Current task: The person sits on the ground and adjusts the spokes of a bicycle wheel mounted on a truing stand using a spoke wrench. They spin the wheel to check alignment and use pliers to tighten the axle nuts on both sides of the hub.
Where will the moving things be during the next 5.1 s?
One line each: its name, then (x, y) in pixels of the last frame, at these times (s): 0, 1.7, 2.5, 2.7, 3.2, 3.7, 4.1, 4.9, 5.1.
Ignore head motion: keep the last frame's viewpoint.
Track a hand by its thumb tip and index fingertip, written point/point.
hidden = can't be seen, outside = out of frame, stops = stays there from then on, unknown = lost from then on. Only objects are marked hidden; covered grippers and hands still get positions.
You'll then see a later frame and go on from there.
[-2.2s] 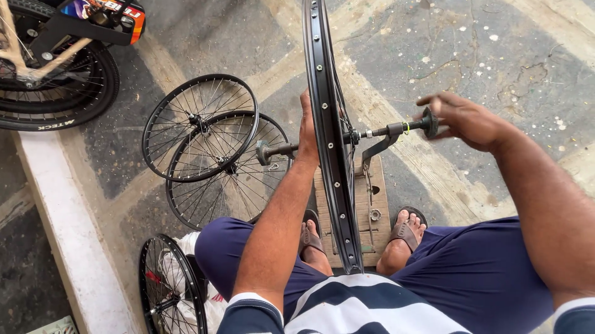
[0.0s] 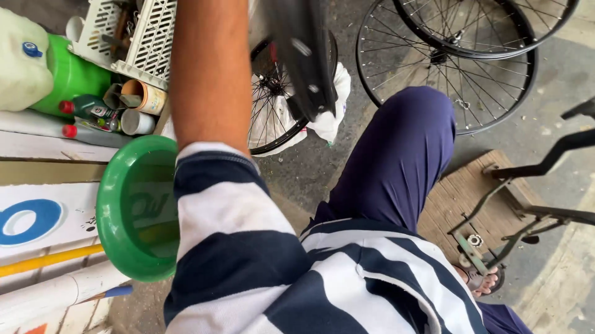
black spoked bicycle wheel: (483, 11) outside outside outside outside outside outside outside outside

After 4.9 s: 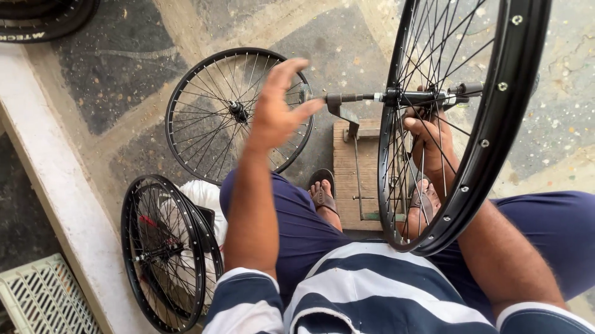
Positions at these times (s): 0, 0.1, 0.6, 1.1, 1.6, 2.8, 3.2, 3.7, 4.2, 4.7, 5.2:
black spoked bicycle wheel: (428, 98) (431, 99) (425, 96) (424, 97) (420, 97) (415, 100) (411, 104) (409, 112) (392, 113) (382, 112) (384, 108)
left hand: (324, 110)/(311, 69) (310, 117)/(310, 78) (286, 79)/(297, 87) (283, 86)/(284, 68) (302, 114)/(302, 80) (277, 82)/(285, 82) (274, 74)/(279, 80) (387, 108)/(386, 80) (378, 110)/(371, 87) (386, 102)/(375, 81) (384, 103)/(373, 76)
right hand: (410, 121)/(415, 108) (413, 123)/(418, 100) (407, 122)/(407, 110) (410, 121)/(415, 98) (411, 119)/(411, 106) (397, 129)/(397, 121) (392, 127)/(400, 117) (384, 135)/(383, 124) (513, 85)/(502, 87) (527, 105)/(512, 86) (508, 105)/(496, 79)

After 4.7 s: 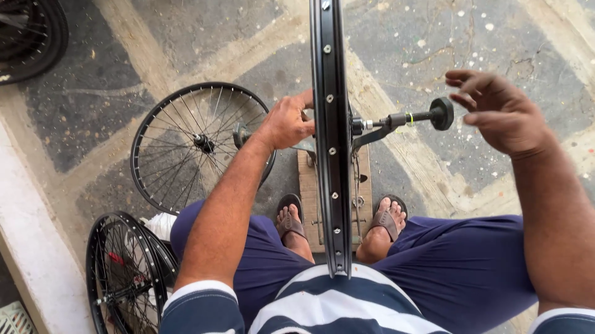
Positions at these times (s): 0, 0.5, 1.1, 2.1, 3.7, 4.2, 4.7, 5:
black spoked bicycle wheel: (332, 128) (333, 124) (350, 124) (343, 118) stops
left hand: (338, 118)/(331, 99) (336, 119)/(329, 94) (337, 123)/(326, 103) (293, 86)/(276, 81) (281, 100)/(265, 105) unknown
right hand: (463, 114)/(450, 98) (450, 115)/(437, 92) (450, 123)/(442, 99) (421, 112)/(433, 97) (435, 91)/(445, 88) unknown

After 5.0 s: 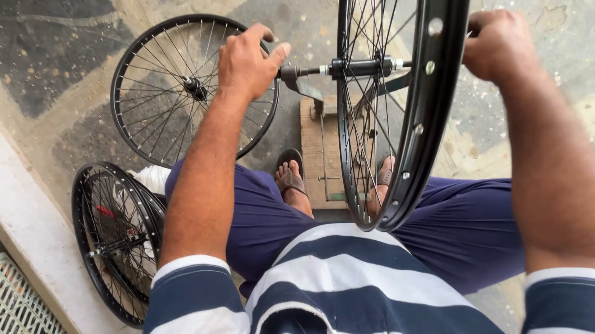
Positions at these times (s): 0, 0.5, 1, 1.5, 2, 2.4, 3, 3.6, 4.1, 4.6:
right hand: (455, 30)/(474, 36) (455, 30)/(471, 21) (440, 36)/(460, 28) (438, 37)/(458, 40) (448, 35)/(465, 39) (465, 29)/(476, 32) (461, 32)/(474, 31) (456, 29)/(472, 34) (465, 29)/(484, 23) (462, 28)/(478, 28)

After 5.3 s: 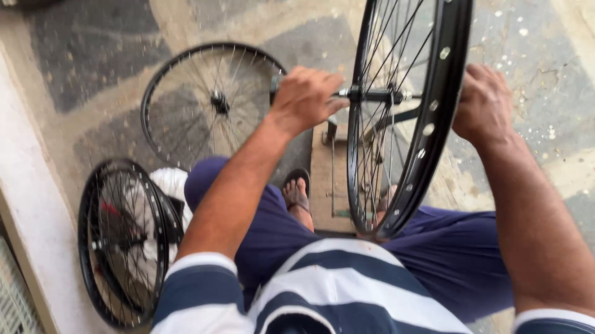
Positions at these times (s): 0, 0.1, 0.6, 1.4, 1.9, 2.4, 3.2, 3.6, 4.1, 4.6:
black spoked bicycle wheel: (383, 95) (383, 95) (383, 95) (383, 95) (383, 95) (383, 95) (383, 95) (400, 112) (392, 106) (395, 100)
left hand: (341, 94)/(330, 87) (352, 103)/(341, 87) (351, 103)/(350, 74) (349, 99)/(347, 72) (349, 96)/(346, 68) (348, 105)/(347, 93) (349, 106)/(349, 84) (382, 177)/(400, 119) (356, 252)/(352, 219) (359, 228)/(351, 227)
right hand: (439, 92)/(443, 85) (419, 111)/(422, 90) (412, 123)/(423, 90) (408, 114)/(423, 79) (411, 114)/(424, 81) (414, 111)/(427, 83) (413, 112)/(413, 100) (414, 100)/(416, 100) (418, 95)/(419, 114) (416, 96)/(413, 100)

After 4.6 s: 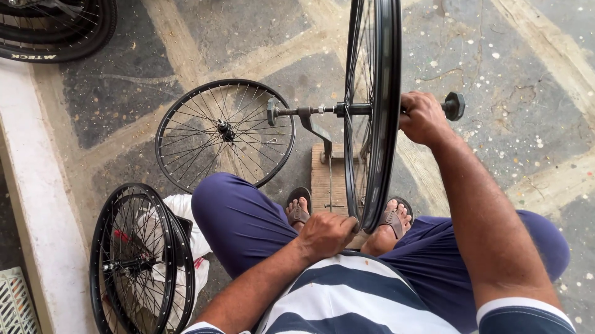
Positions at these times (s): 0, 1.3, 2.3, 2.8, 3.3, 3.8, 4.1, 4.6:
black spoked bicycle wheel: (370, 109) (367, 105) (405, 104) (362, 143) (382, 144) stops
red-handled pliers: hidden hidden hidden (404, 274) (411, 270) (417, 266) (417, 275) (385, 301)
left hand: (356, 228)/(349, 228) (356, 218)/(349, 217) (345, 223)/(348, 214) (336, 222)/(335, 210) (330, 229)/(328, 223) (324, 227)/(323, 220) (318, 228)/(316, 223) (325, 228)/(326, 222)
right hand: (391, 108)/(390, 112) (524, 161)/(535, 139) (402, 268)/(413, 265) (401, 275)/(413, 268) (405, 268)/(417, 258) (403, 267)/(417, 254) (403, 276)/(421, 263) (386, 290)/(399, 275)

